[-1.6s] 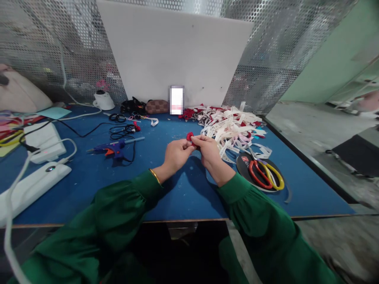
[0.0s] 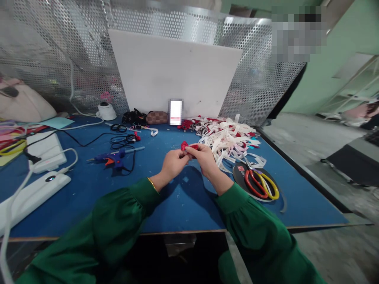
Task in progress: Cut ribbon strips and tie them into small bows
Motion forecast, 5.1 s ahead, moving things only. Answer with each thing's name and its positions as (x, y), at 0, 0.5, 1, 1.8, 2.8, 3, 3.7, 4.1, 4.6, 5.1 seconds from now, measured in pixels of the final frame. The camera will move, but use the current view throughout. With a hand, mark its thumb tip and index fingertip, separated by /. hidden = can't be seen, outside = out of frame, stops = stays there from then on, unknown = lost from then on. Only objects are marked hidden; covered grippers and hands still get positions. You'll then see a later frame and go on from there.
left hand: (191, 155)/(191, 160) (192, 158)/(190, 164) (187, 145)/(185, 147) (186, 144)/(184, 148) (184, 139)/(180, 149) (186, 144)/(181, 148) (186, 147)/(181, 150) (186, 149)/(182, 154) (183, 149)/(180, 154) (184, 151)/(180, 156)
right hand: (186, 147)/(188, 149) (188, 148)/(191, 151) (184, 148)/(186, 150) (182, 149)/(180, 157) (185, 150)/(186, 156) (184, 151)/(185, 156) (180, 150)/(179, 158) (185, 155)/(186, 157) (181, 155)/(181, 159) (181, 157)/(180, 161)

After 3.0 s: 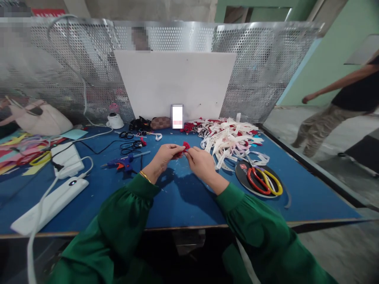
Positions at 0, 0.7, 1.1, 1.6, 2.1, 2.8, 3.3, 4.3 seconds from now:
right hand: (186, 153)/(188, 157) (182, 152)/(182, 160) (188, 156)/(189, 158) (183, 156)/(185, 161) (184, 159)/(184, 162) (187, 154)/(187, 162) (188, 153)/(189, 160) (190, 146)/(190, 151)

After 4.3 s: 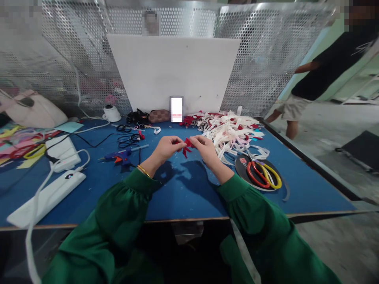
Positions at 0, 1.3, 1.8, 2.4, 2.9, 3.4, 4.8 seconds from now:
left hand: (188, 144)/(184, 147) (189, 145)/(186, 146) (190, 147)/(186, 150) (189, 141)/(185, 143) (187, 140)/(183, 146) (187, 139)/(183, 145) (183, 134)/(180, 142)

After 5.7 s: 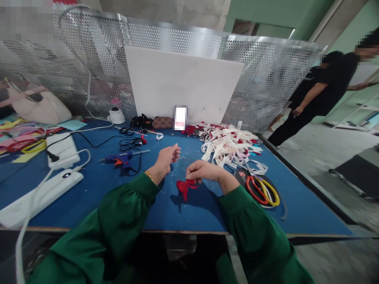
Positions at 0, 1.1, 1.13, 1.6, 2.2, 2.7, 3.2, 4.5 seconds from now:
red ribbon strip: hidden hidden hidden hidden (228, 101) (198, 130) (187, 152) (191, 155)
left hand: (180, 144)/(180, 150) (190, 158)/(189, 160) (190, 158)/(189, 160) (191, 162)/(191, 163) (192, 162)/(191, 163) (181, 139)/(186, 145) (191, 148)/(188, 152) (197, 156)/(194, 157)
right hand: (185, 174)/(188, 176) (231, 132)/(229, 131) (233, 129)/(231, 129) (222, 127)/(223, 130) (235, 91)/(228, 91) (206, 123)/(200, 121) (192, 152)/(192, 149) (201, 147)/(196, 146)

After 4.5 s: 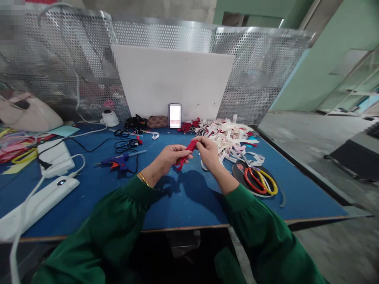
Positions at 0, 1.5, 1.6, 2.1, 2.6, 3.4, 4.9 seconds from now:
red ribbon strip: (187, 152) (186, 146) (185, 147) (181, 147) (183, 147) (188, 148) (182, 139)
left hand: (193, 152)/(191, 154) (186, 143)/(186, 135) (184, 142)/(184, 133) (182, 141)/(179, 129) (183, 146)/(181, 131) (187, 151)/(189, 142) (182, 140)/(184, 131)
right hand: (197, 143)/(192, 142) (191, 144)/(192, 146) (187, 146)/(188, 149) (182, 151)/(184, 152) (185, 148)/(184, 148) (192, 143)/(190, 141) (186, 147)/(185, 149)

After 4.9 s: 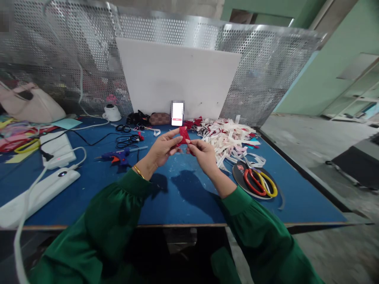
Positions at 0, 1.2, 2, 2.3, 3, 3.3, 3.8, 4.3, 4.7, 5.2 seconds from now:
red ribbon strip: (184, 136) (188, 143) (190, 146) (198, 148) (192, 147) (191, 143) stops
left hand: (184, 138)/(186, 129) (187, 148)/(187, 135) (189, 154)/(194, 142) (192, 157)/(199, 149) (195, 153)/(197, 139) (192, 149)/(196, 137) (191, 150)/(195, 137) (191, 150)/(195, 137) (192, 148)/(191, 135) (194, 151)/(194, 138)
right hand: (188, 145)/(187, 147) (190, 144)/(190, 147) (190, 147)/(188, 149) (191, 150)/(199, 134) (193, 142)/(193, 145) (191, 144)/(190, 142) (192, 146)/(190, 144) (192, 142)/(194, 142) (198, 138)/(201, 141) (192, 145)/(191, 147)

